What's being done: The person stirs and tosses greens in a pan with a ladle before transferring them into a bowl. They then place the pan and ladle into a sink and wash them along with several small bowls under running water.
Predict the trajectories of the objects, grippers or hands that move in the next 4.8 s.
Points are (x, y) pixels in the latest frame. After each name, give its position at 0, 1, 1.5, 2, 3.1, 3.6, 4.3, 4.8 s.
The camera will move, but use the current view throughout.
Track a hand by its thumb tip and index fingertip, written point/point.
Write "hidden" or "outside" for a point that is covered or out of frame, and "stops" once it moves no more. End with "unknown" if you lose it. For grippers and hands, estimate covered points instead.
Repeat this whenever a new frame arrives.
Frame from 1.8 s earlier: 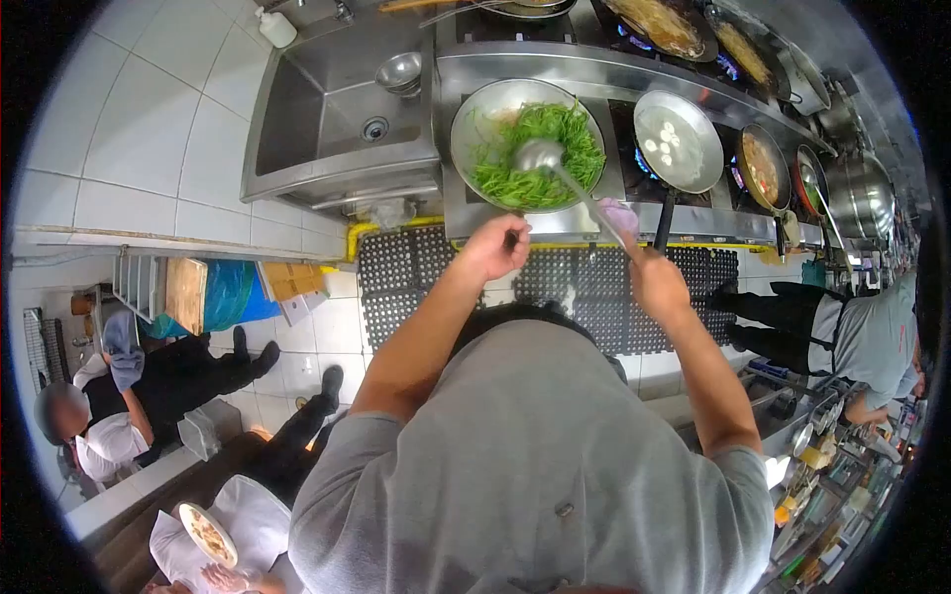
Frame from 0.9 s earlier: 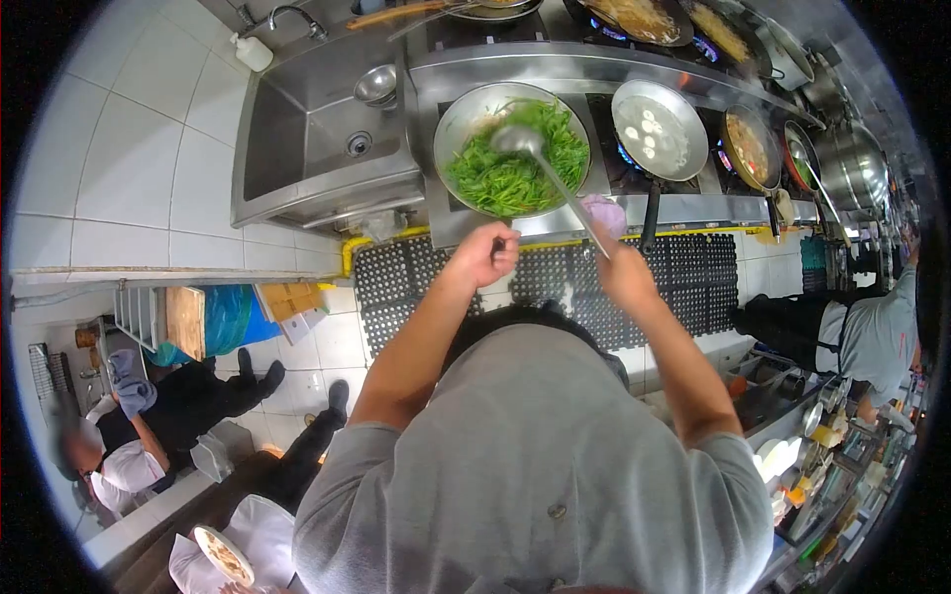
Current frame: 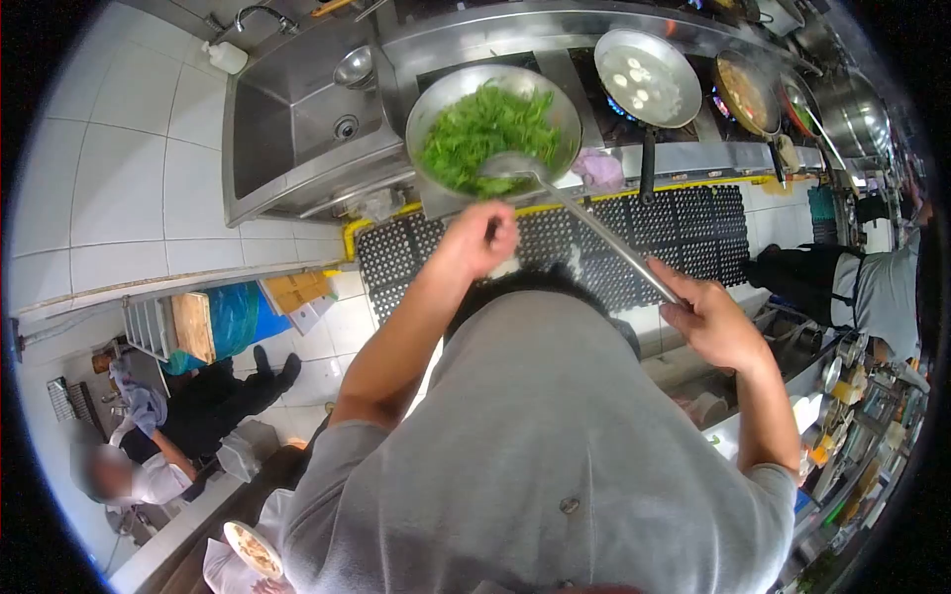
large metal pan of greens with black handle: (493, 132) (500, 118) (494, 110) (487, 109) stops
long steel ladle: (582, 217) (573, 182) (538, 180) (565, 173) (535, 156) (545, 173) (568, 174) (598, 161)
left hand: (507, 209)/(501, 218) (509, 221)/(500, 231) (503, 186)/(500, 192) (501, 189)/(501, 197) (497, 188)/(505, 194) (493, 191)/(499, 197) (489, 190)/(503, 195) (485, 190)/(497, 195)
right hand: (663, 313)/(650, 264) (628, 274)/(625, 225) (595, 261)/(586, 221) (627, 248)/(615, 207) (598, 230)/(587, 189) (614, 242)/(600, 202) (657, 236)/(635, 201) (675, 208)/(650, 169)

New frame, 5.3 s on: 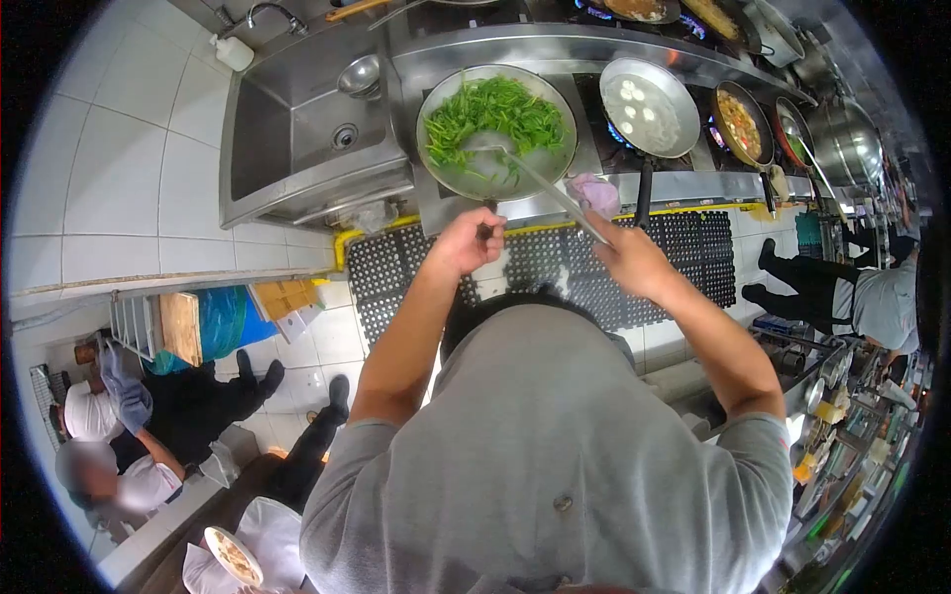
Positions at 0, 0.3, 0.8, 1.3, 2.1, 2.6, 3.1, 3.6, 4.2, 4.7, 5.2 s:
long steel ladle: (544, 183) (600, 182) (555, 191) (566, 212) (579, 171) (557, 170) (572, 208) (562, 226) (552, 176) (557, 193) (541, 160)
left hand: (496, 218)/(503, 221) (500, 208)/(500, 214) (519, 226)/(512, 235) (515, 204)/(509, 211) (507, 213)/(501, 221) (512, 207)/(510, 214) (526, 227)/(517, 237) (512, 226)/(503, 233) (510, 215)/(503, 220) (501, 212)/(504, 216) (496, 211)/(503, 216)
right hand: (604, 253)/(592, 214) (669, 243)/(650, 209) (613, 289)/(605, 246) (615, 299)/(610, 258) (605, 251)/(607, 213) (651, 249)/(622, 203) (625, 310)/(620, 266) (620, 316)/(615, 276) (600, 258)/(595, 222) (609, 265)/(601, 226) (586, 237)/(584, 202)

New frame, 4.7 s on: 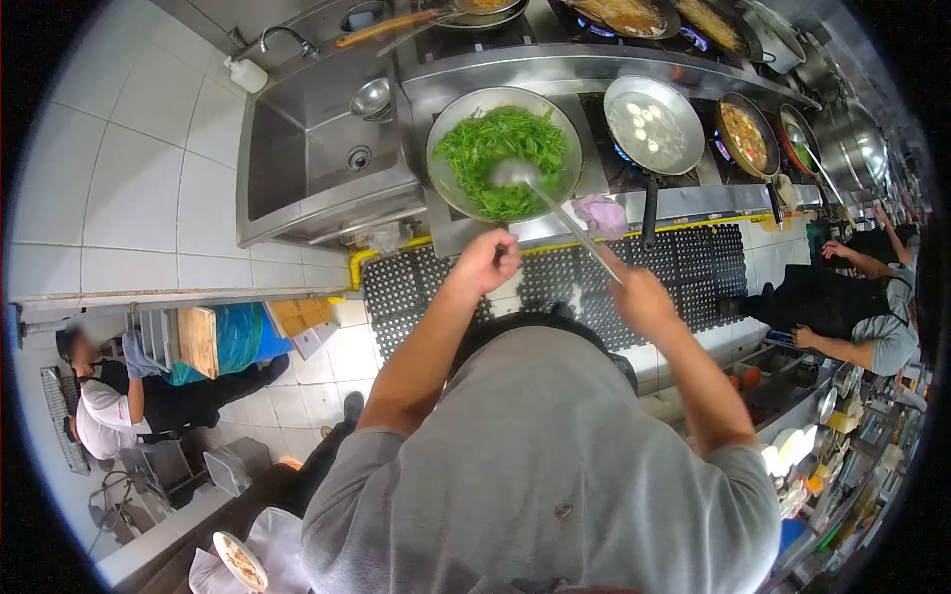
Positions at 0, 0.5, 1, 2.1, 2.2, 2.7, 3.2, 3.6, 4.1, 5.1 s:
long steel ladle: (562, 215) (546, 184) (534, 185) (535, 220) (535, 213) (553, 212) (576, 170) (549, 209) (550, 203) (570, 231)
right hand: (614, 285)/(606, 247) (591, 258)/(588, 224) (589, 260)/(578, 227) (598, 300)/(591, 259) (586, 280)/(579, 243) (617, 275)/(595, 237) (591, 246)/(597, 206) (608, 277)/(596, 241) (573, 278)/(562, 243) (622, 322)/(615, 284)

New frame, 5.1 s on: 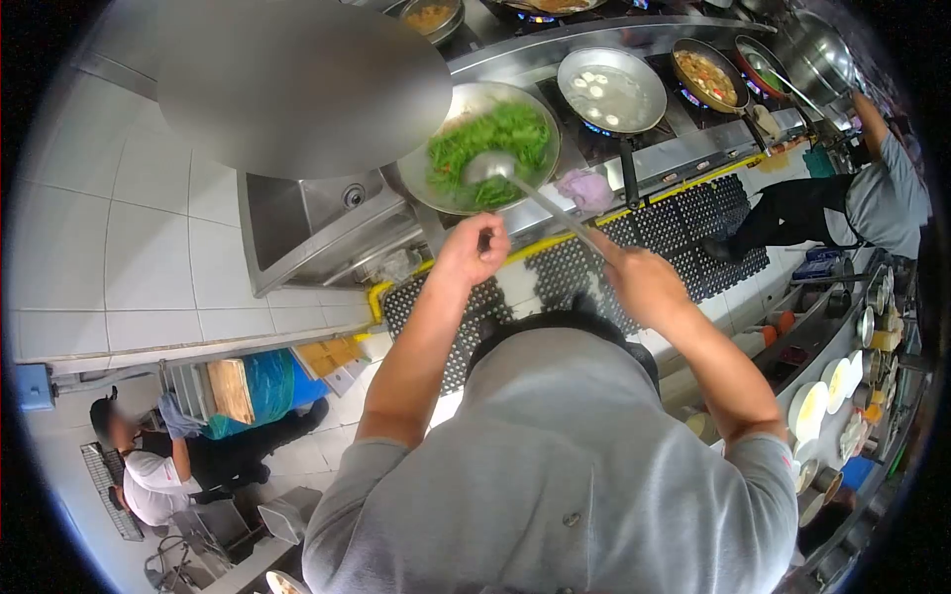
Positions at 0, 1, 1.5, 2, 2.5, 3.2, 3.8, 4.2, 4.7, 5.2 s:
large metal pan of greens with black handle: (478, 148) (472, 137) (482, 155) (482, 155) (480, 155) (477, 153) (477, 153) (487, 186) (475, 158) (473, 146)
long steel ladle: (541, 200) (530, 189) (531, 163) (499, 174) (523, 197) (542, 190) (492, 174) (579, 203) (541, 178) (521, 153)
left hand: (497, 222)/(489, 232) (495, 214)/(488, 225) (500, 217)/(496, 223) (495, 224)/(496, 232) (488, 222)/(493, 229) (520, 241)/(529, 238) (476, 240)/(506, 240) (528, 261)/(524, 267) (512, 243)/(507, 257) (507, 238)/(502, 250)
right hand: (616, 275)/(599, 239) (606, 268)/(591, 228) (585, 237)/(581, 203) (556, 229)/(548, 197) (590, 250)/(571, 217) (625, 238)/(607, 212) (578, 208)/(552, 182) (680, 254)/(653, 216) (622, 251)/(607, 208) (591, 227)/(579, 189)

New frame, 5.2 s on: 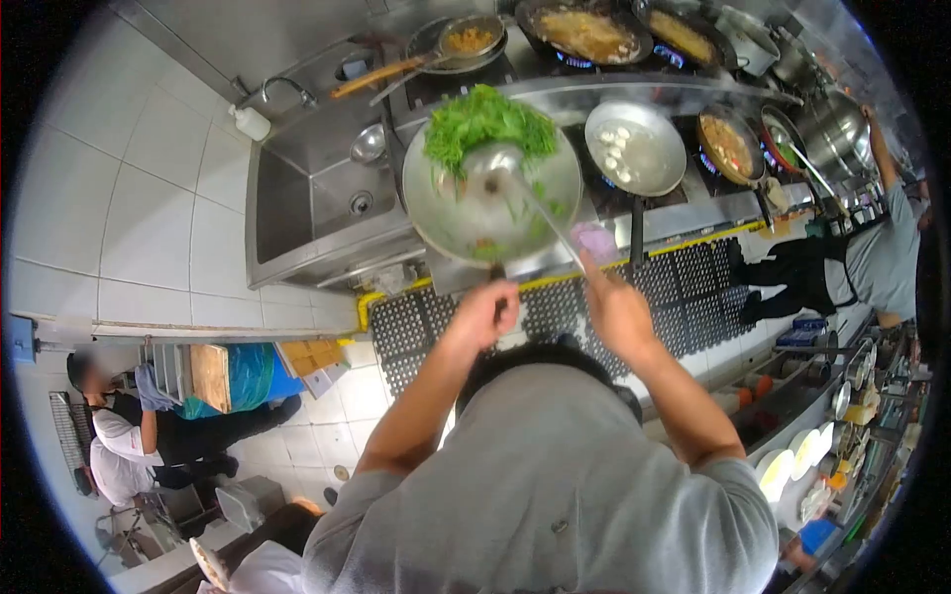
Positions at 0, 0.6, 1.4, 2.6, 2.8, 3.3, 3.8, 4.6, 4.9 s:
long steel ladle: (541, 209) (534, 217) (512, 234) (515, 239) (532, 211) (524, 227) (532, 213) (548, 237) (543, 252)
left hand: (512, 287)/(505, 298) (508, 262)/(507, 268) (501, 267)/(508, 272) (498, 266)/(502, 274) (498, 267)/(510, 275) (510, 268)/(513, 277) stops
right hand: (594, 291)/(590, 254) (582, 291)/(576, 258) (577, 299)/(564, 265) (579, 298)/(568, 268) (571, 276)/(567, 243) (586, 283)/(572, 251) (579, 270)/(572, 239) (603, 297)/(590, 262) (604, 310)/(591, 274)

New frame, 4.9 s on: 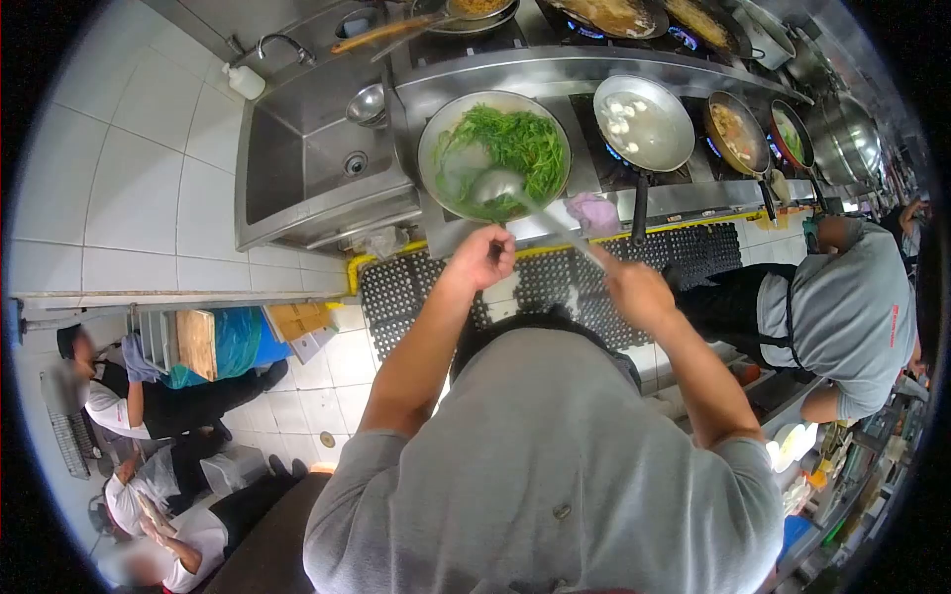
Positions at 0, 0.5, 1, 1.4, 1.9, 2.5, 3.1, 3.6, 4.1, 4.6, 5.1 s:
large metal pan of greens with black handle: (495, 157) (492, 158) (493, 158) (496, 158) (494, 157) (493, 157) (496, 194) (514, 154) (511, 156) (504, 158) (498, 156)
long steel ladle: (547, 218) (535, 227) (580, 211) (573, 193) (537, 216) (544, 238) (581, 240) (578, 181) (571, 230) (551, 201) (540, 198)
left hand: (507, 233)/(510, 240) (506, 230)/(508, 237) (509, 230)/(512, 237) (510, 233)/(512, 241) (510, 227)/(511, 235) (498, 232)/(507, 237) (508, 283)/(500, 290) (511, 285)/(503, 295) (505, 233)/(501, 238) (503, 233)/(506, 239) (494, 227)/(503, 237)
right hand: (607, 282)/(596, 244) (598, 291)/(586, 253) (630, 291)/(626, 254) (596, 272)/(600, 239) (574, 287)/(572, 251) (618, 308)/(607, 275) (652, 303)/(634, 262) (643, 286)/(641, 240) (612, 313)/(610, 273) (593, 277)/(589, 241) (590, 271)/(582, 236)

